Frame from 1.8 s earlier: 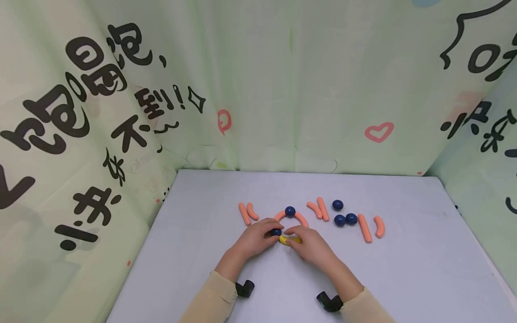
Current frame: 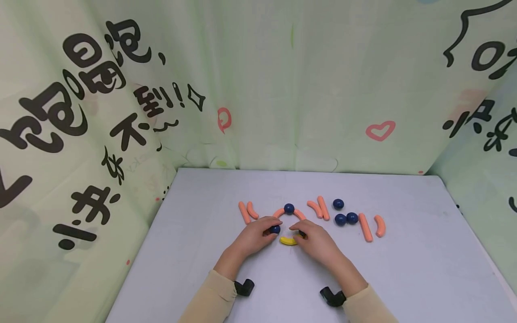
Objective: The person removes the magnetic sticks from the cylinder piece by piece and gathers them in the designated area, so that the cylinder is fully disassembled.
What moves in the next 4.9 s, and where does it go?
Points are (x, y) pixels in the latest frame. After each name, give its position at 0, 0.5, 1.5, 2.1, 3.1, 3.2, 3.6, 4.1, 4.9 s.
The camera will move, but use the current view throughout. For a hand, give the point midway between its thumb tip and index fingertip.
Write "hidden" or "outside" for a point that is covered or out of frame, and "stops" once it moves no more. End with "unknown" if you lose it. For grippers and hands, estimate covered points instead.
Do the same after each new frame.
yellow curved magnetic stick: (290, 241) (290, 241) (293, 240) (294, 242) (258, 215) (252, 213) (234, 210) stops
left hand: (286, 226) (291, 228) (302, 238) (303, 240) (268, 214) (261, 212) (242, 209) (242, 208) (278, 222)

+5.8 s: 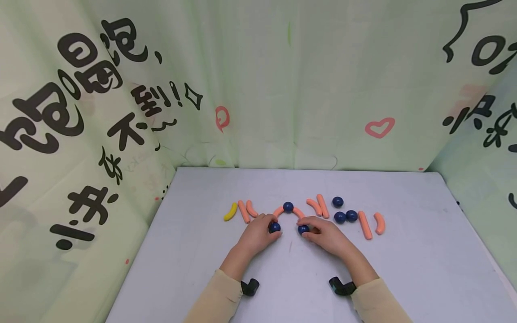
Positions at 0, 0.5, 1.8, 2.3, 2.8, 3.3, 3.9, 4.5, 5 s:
dark blue magnetic ball: (275, 228) (275, 228) (249, 213) (227, 204) stops
left hand: (285, 225) (286, 225) (260, 211) (238, 202) (236, 204) (236, 204) (265, 199) (287, 206) (288, 208)

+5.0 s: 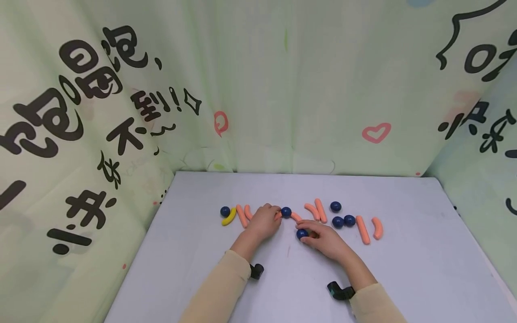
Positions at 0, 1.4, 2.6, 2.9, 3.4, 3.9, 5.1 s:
pink curved magnetic stick: (277, 216) (277, 215) (259, 216) (259, 216) (257, 215) stops
left hand: (287, 213) (285, 213) (265, 205) (266, 205) (285, 203) (298, 209) (295, 211)

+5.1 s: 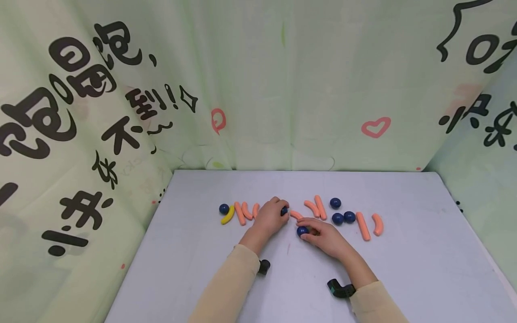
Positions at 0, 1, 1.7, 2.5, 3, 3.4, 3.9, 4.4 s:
dark blue magnetic ball: (284, 211) (262, 205) stops
pink curved magnetic stick: (297, 215) (297, 215) (297, 215) (299, 216) (299, 216) (299, 217) (297, 214) (273, 199)
left hand: (294, 209) (273, 203) (278, 201) (302, 212) (303, 213) (301, 214) (298, 211) (275, 200)

